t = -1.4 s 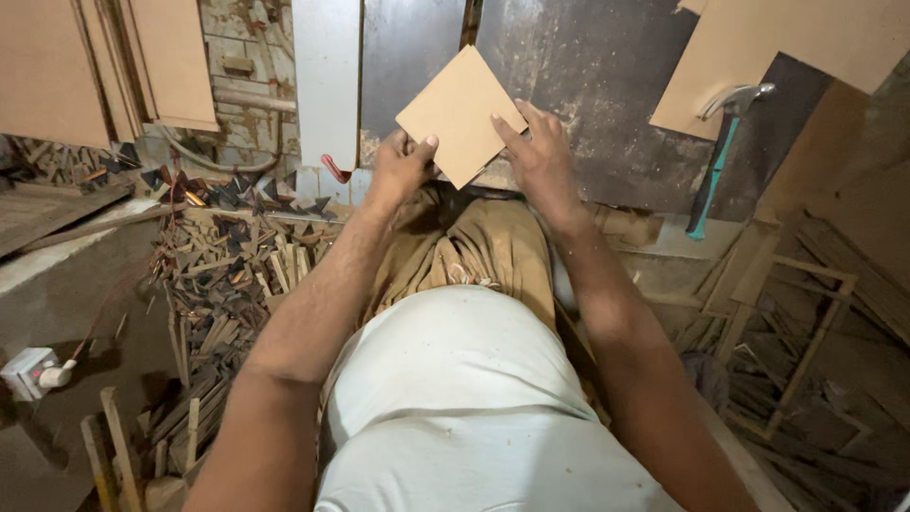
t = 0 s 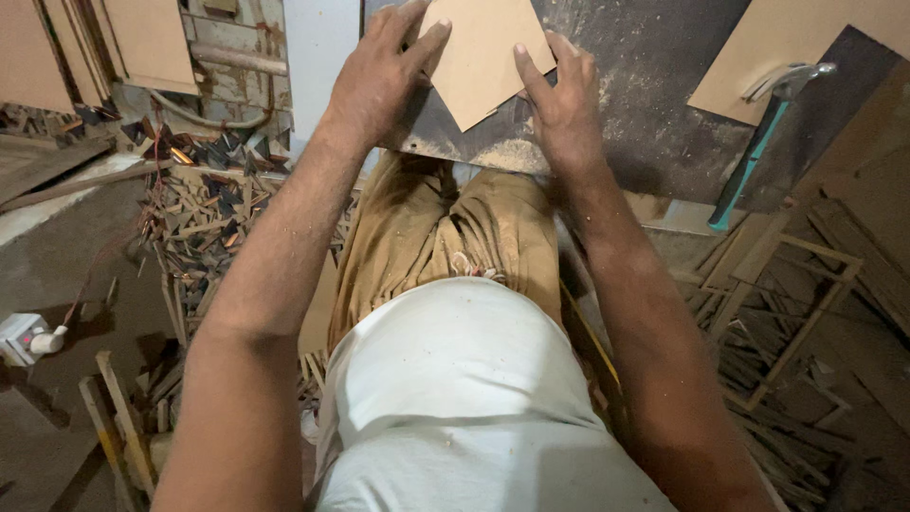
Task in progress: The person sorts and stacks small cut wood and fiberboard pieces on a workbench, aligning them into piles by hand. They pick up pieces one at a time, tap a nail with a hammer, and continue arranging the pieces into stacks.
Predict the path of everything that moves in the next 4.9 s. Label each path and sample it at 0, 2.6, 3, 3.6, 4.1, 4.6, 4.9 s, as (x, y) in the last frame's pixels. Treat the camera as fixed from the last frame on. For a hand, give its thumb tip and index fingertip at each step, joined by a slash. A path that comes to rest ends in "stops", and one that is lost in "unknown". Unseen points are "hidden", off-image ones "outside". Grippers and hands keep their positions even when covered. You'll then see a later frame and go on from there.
first stack of fiberboard pieces: (481, 50) hidden outside hidden hidden hidden hidden
long fiberboard panel with a slit: (765, 50) (765, 50) (765, 50) (765, 50) outside (742, 6) (703, 76)
long plain fiberboard panel: (870, 17) (870, 17) (870, 17) outside (832, 38) outside outside

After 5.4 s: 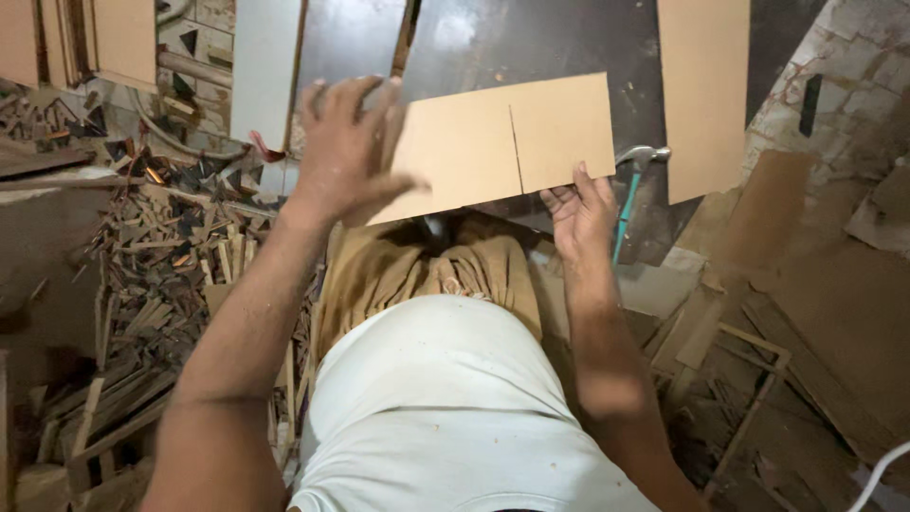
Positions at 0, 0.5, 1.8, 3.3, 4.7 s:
long fiberboard panel with a slit: (491, 145) (495, 106) (439, 103) (464, 195) (415, 29)
left hand: (426, 192)/(399, 93) (351, 166)/(367, 128) (347, 114)/(363, 76) (407, 189)/(406, 123) (368, 52)/outside
right hand: (582, 167)/(579, 153) (562, 183)/(558, 152) (526, 148)/(527, 138) (498, 199)/(502, 179) (455, 65)/(463, 61)

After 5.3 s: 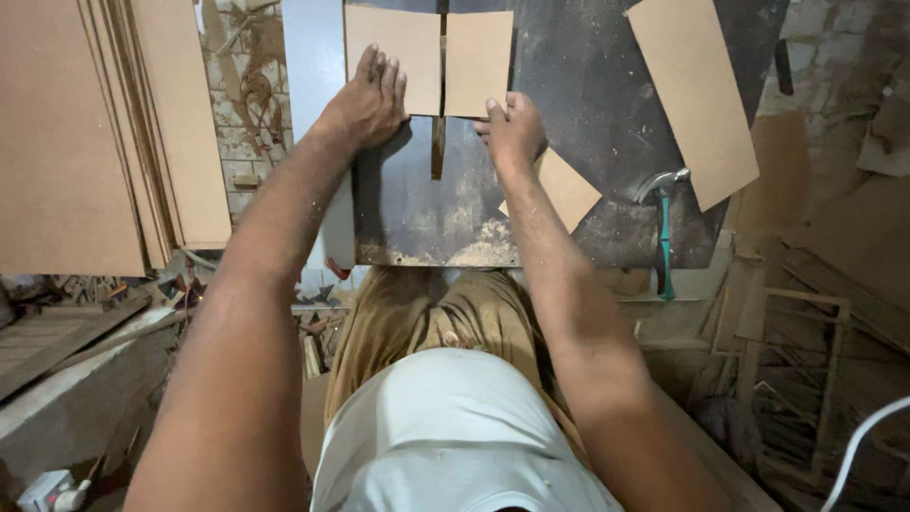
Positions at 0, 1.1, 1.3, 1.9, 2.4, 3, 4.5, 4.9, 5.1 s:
long plain fiberboard panel: (692, 94) (759, 98) (660, 153) (473, 183) (475, 137) (617, 100) (430, 134) hidden hidden
small fiberboard square: hidden hidden hidden hidden hidden (383, 86) (550, 199) stops
small fiberboard square: hidden hidden hidden hidden hidden hidden hidden (394, 58) (345, 88)
rectangular fiberboard offcut: (478, 64) (573, 59) stops
rectangular fiberboard offcut: hidden hidden hidden hidden hidden hidden hidden (495, 55) (560, 44)
left hand: (416, 104)/(410, 56) (529, 240)/(525, 203) (503, 221)/(469, 178) (399, 223)/(405, 187) (401, 166)/(408, 134) (374, 125)/(387, 91) (405, 150)/(408, 119) (416, 67)/(415, 37) (335, 147)/(338, 92)
right hand: (489, 93)/(495, 91) (823, 163)/(831, 157) (785, 189)/(788, 174) (558, 208)/(572, 178) (568, 162)/(585, 135) (656, 155)/(705, 133) (485, 159)/(496, 153) (506, 79)/(516, 80) (565, 72)/(577, 72)

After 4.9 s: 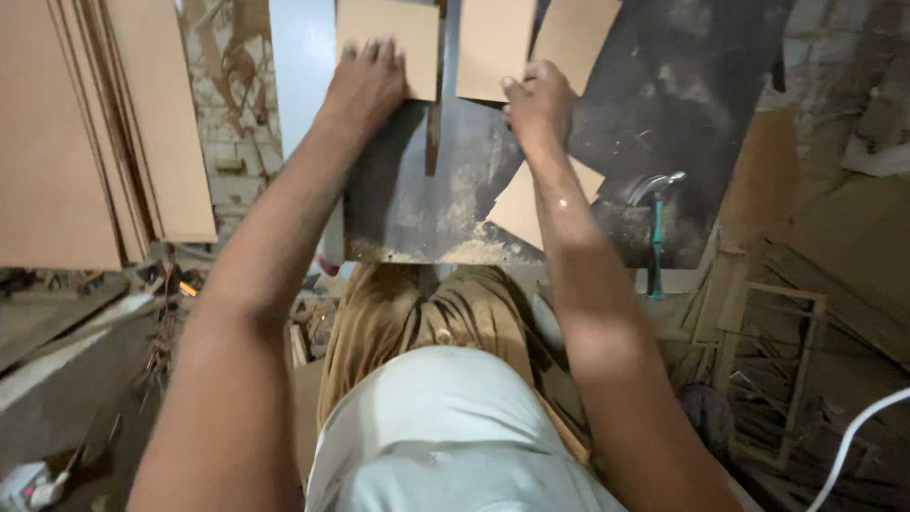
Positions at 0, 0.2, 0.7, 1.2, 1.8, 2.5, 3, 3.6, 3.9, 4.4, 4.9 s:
second stack of fiberboard squares: (533, 203) (533, 203) (533, 203) (533, 203) (547, 212) (563, 226) (538, 215) (504, 248) (497, 236) (501, 240) (518, 245)
small fiberboard square: (388, 48) (336, 82) (382, 280) (550, 198) hidden hidden hidden hidden hidden hidden hidden
rectangular fiberboard offcut: (577, 38) (577, 38) (543, 104) (706, 308) hidden hidden hidden hidden hidden hidden hidden
rectangular fiberboard offcut: (493, 48) (561, 38) (559, 70) (725, 303) hidden hidden hidden hidden hidden hidden hidden
left hand: (411, 59)/(411, 26) (325, 144)/(330, 87) (375, 329)/(378, 291) (544, 245)/(565, 213) (529, 214)/(502, 186) (529, 235)/(520, 203) (513, 232)/(506, 220) (447, 246)/(458, 252) (444, 248)/(461, 244) (445, 259)/(449, 234) (446, 266)/(443, 254)
right hand: (505, 74)/(515, 75) (565, 68)/(577, 68) (551, 79)/(601, 40) (779, 321)/(799, 308) (562, 213)/(580, 198) (575, 225)/(588, 192) (559, 218)/(569, 214) (539, 245)/(541, 211) (542, 235)/(538, 228) (545, 237)/(540, 211) (555, 237)/(552, 204)

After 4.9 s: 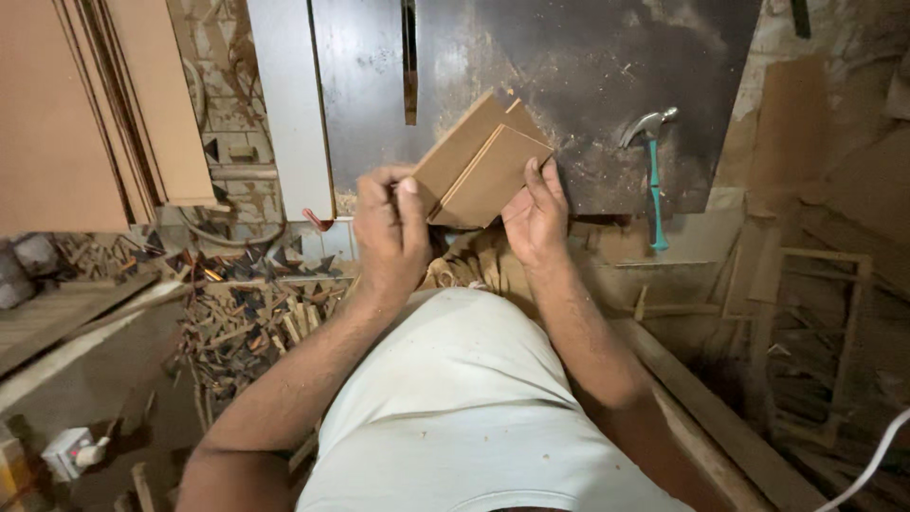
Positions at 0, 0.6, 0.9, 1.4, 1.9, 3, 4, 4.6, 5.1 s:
second stack of fiberboard squares: (493, 176) (592, 202) (616, 164) (471, 173) (434, 155) (414, 117) (413, 72) outside outside
single fiberboard square: (452, 149) (501, 149) (578, 108) stops
left hand: (408, 184)/(405, 174) (438, 159)/(438, 154) (523, 144)/(522, 126) (420, 202)/(434, 162) (401, 177)/(396, 148) (367, 157)/(379, 123) (359, 94)/(372, 58) unknown
right hand: (532, 167)/(530, 137) (630, 193)/(604, 176) (657, 170)/(641, 149) (505, 170)/(499, 139) (468, 159)/(482, 118) (462, 147)/(448, 124) (463, 88)/(447, 58) unknown

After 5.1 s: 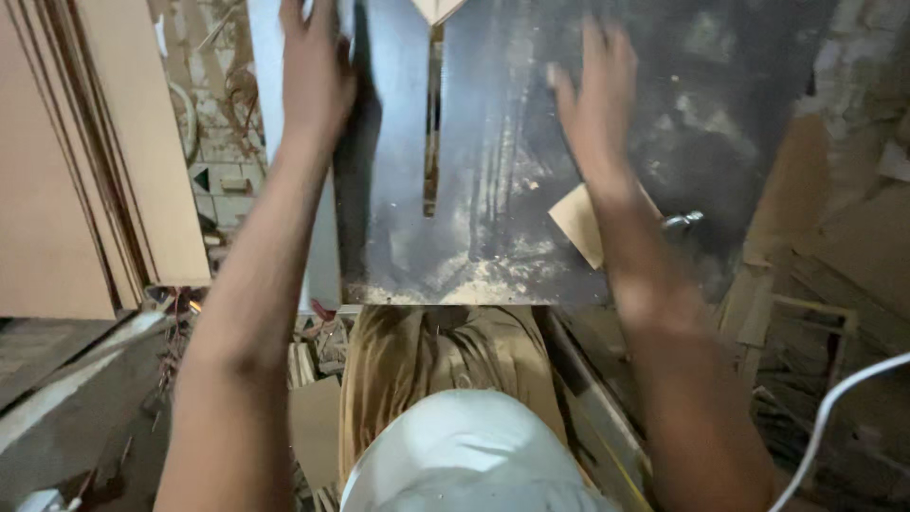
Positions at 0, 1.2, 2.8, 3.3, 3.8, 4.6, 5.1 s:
teal-handled claw hammer: (680, 228) (680, 228) (680, 228) (680, 228) (680, 228) (496, 291) (311, 243)
single fiberboard square: (586, 220) (442, 251) (438, 180) hidden hidden hidden hidden
left hand: (344, 66)/outside (398, 283)/(401, 257) unknown
right hand: (553, 101)/(605, 33) (464, 289)/(471, 241) (477, 193)/(471, 167) unknown

